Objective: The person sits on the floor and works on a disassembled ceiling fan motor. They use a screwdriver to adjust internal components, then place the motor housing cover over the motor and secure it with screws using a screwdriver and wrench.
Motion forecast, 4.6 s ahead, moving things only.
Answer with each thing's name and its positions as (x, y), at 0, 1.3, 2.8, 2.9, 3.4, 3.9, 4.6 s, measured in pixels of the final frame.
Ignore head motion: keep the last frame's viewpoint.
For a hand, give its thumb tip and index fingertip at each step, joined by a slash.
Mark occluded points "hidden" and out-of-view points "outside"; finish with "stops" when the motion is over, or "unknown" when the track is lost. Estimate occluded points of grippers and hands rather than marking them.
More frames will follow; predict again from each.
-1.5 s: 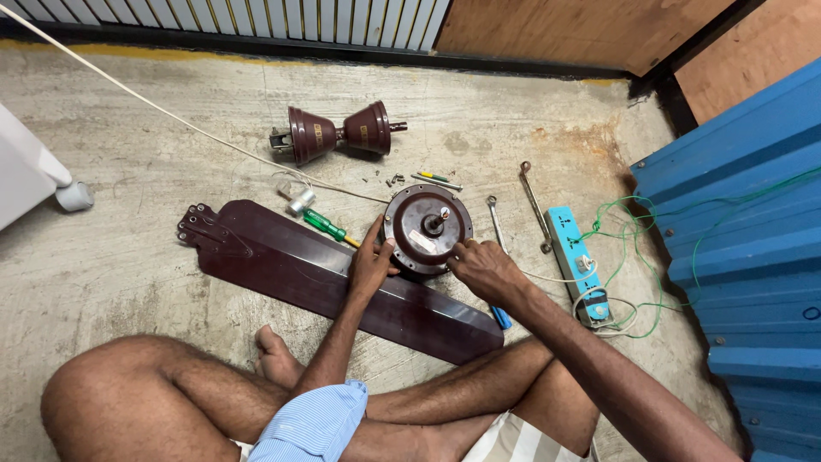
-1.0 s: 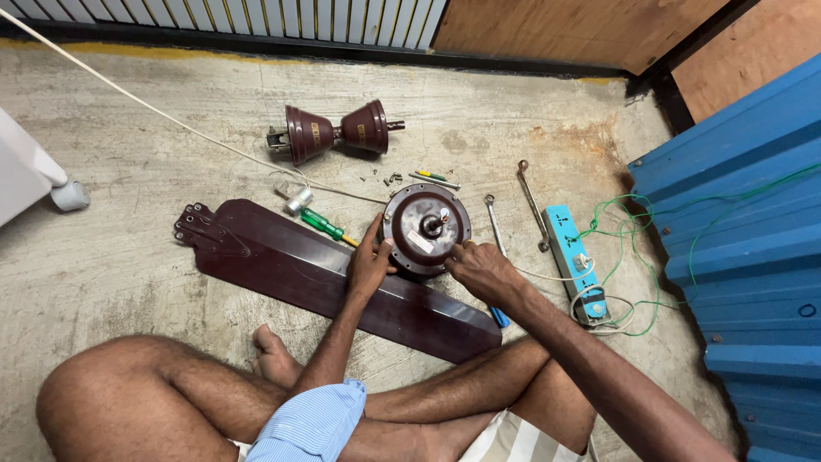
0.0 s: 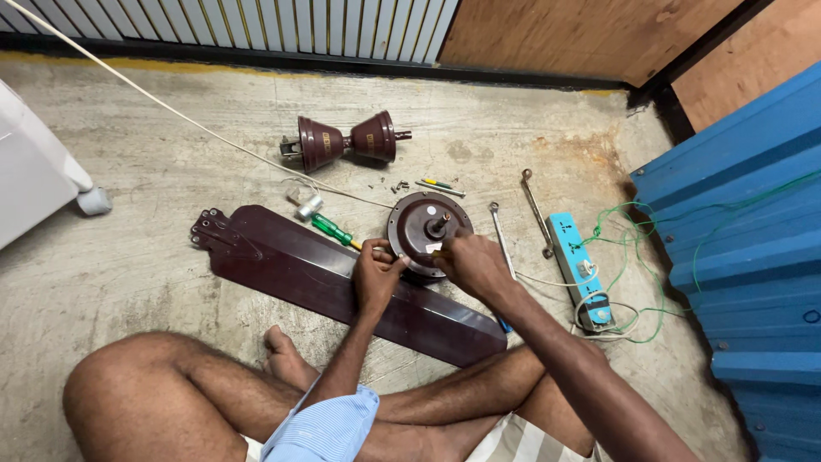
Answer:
yellow-handled pliers: (437, 255) (414, 264) hidden hidden hidden hidden (457, 255)
left hand: (408, 259)/(390, 247) (410, 267)/(406, 256) (409, 273)/(408, 262) (410, 271)/(409, 260) (408, 274)/(408, 264) (417, 277)/(415, 268) (407, 258)/(398, 256)
right hand: (437, 263)/(445, 258) (425, 260)/(424, 254) (409, 264)/(427, 262) (408, 267)/(430, 260) (418, 261)/(426, 259) (416, 271)/(435, 269) (459, 263)/(466, 254)

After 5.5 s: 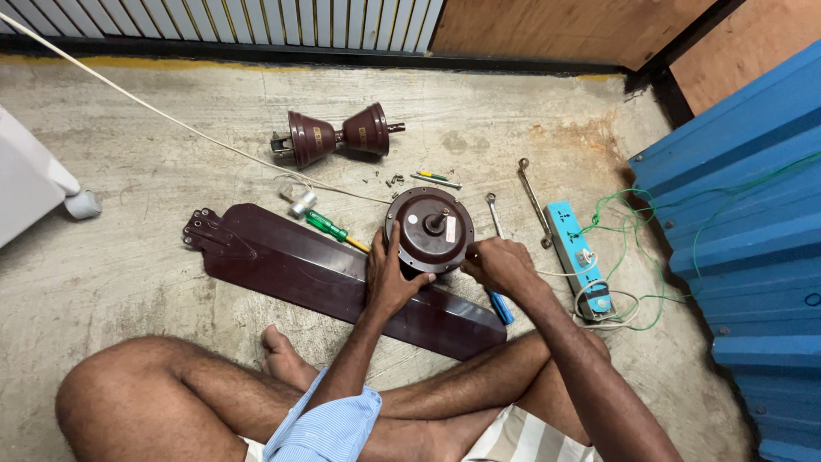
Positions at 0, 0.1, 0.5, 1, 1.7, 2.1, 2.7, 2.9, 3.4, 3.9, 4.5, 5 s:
yellow-handled pliers: (471, 259) (468, 259) hidden hidden hidden hidden (446, 279) (448, 280) (451, 282) (447, 272) (407, 240) hidden
left hand: (435, 277)/(394, 220) (435, 277)/(394, 220) (434, 281)/(392, 220) (434, 282)/(392, 219) (433, 287)/(396, 223) (432, 284)/(393, 222) (432, 287)/(394, 223) (431, 288)/(393, 222) (426, 286)/(392, 222) (419, 265)/(384, 224) (404, 256)/(395, 236) (397, 249)/(391, 237)
right hand: (463, 269)/(473, 265) (463, 271)/(470, 265) (461, 268)/(471, 266) (456, 269)/(468, 265) (464, 274)/(468, 277) (464, 274)/(457, 264) (454, 281)/(462, 264) (457, 280)/(466, 277) (454, 291)/(461, 268) (452, 278)/(458, 262) (417, 241)/(414, 233) (408, 243)/(401, 233)

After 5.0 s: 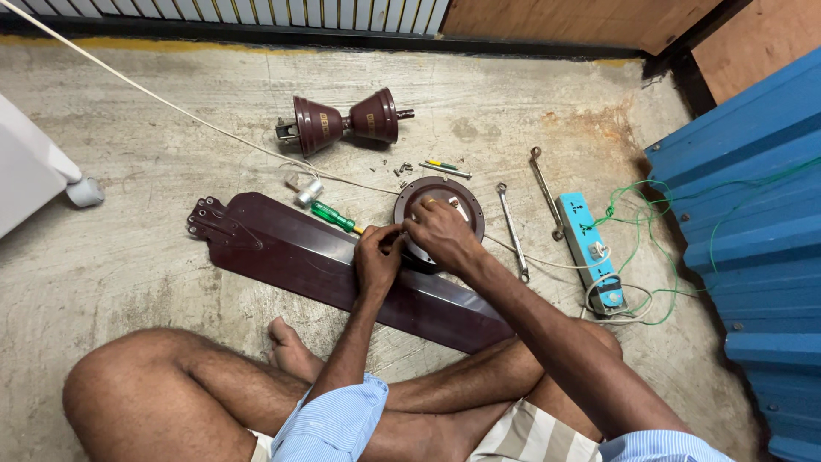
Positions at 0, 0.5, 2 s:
left hand: (405, 237)/(400, 225) (401, 236)/(394, 229) (375, 269)/(374, 224)
right hand: (418, 231)/(411, 221) (406, 232)/(406, 224) (417, 286)/(424, 264)

